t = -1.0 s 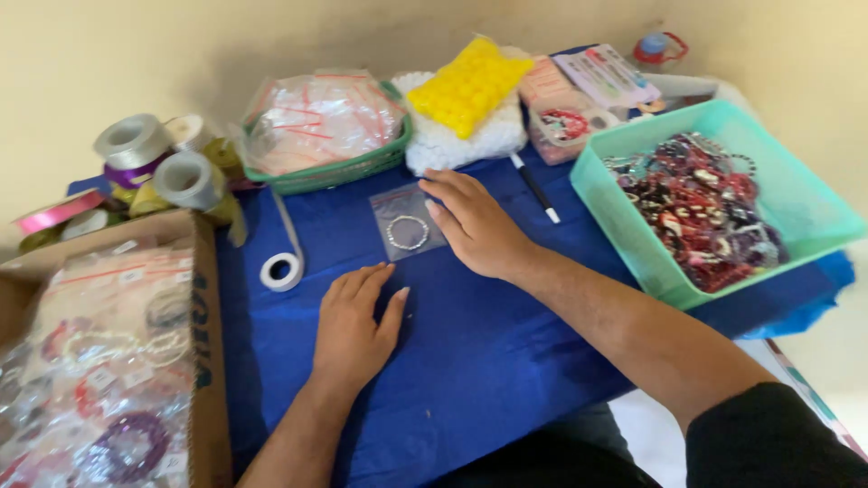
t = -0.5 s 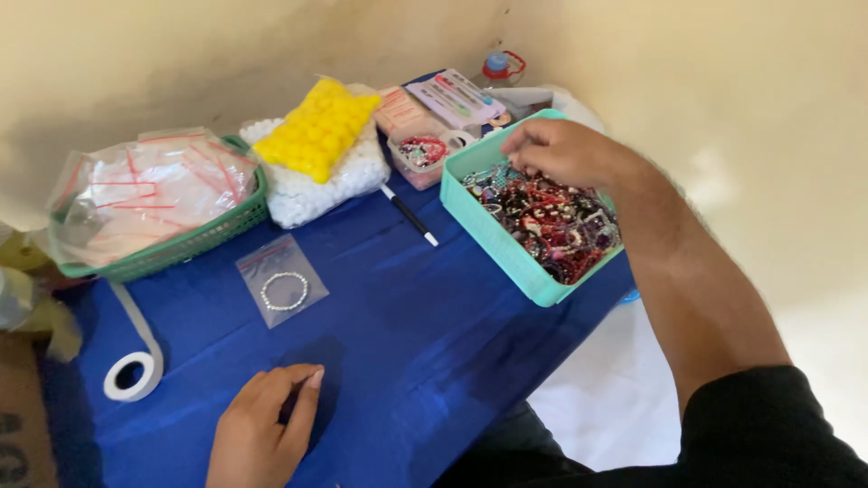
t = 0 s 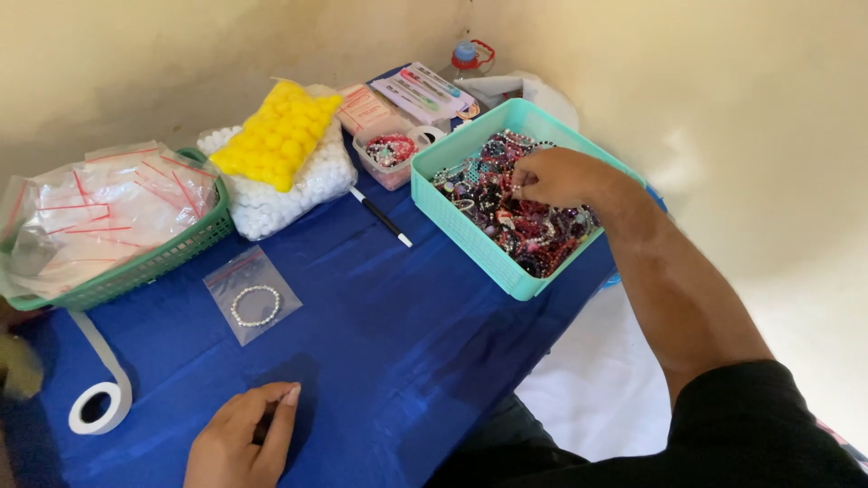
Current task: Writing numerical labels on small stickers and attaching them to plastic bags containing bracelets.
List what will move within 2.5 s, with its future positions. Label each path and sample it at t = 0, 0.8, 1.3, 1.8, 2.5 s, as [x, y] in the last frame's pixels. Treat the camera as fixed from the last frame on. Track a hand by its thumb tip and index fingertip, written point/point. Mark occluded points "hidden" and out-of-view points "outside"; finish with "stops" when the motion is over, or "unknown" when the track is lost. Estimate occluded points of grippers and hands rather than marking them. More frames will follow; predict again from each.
black and white beaded bracelet: hidden [333, 318] [284, 373] [300, 374] [295, 395]
left hand: [293, 396]/[289, 386] [271, 392]/[238, 360] [260, 389]/[258, 386] [269, 370]/[239, 354] [199, 215]/[173, 193]
right hand: [519, 197]/[520, 192] [312, 288]/[312, 281] [287, 348]/[292, 352] [300, 363]/[313, 337] [302, 399]/[320, 359]

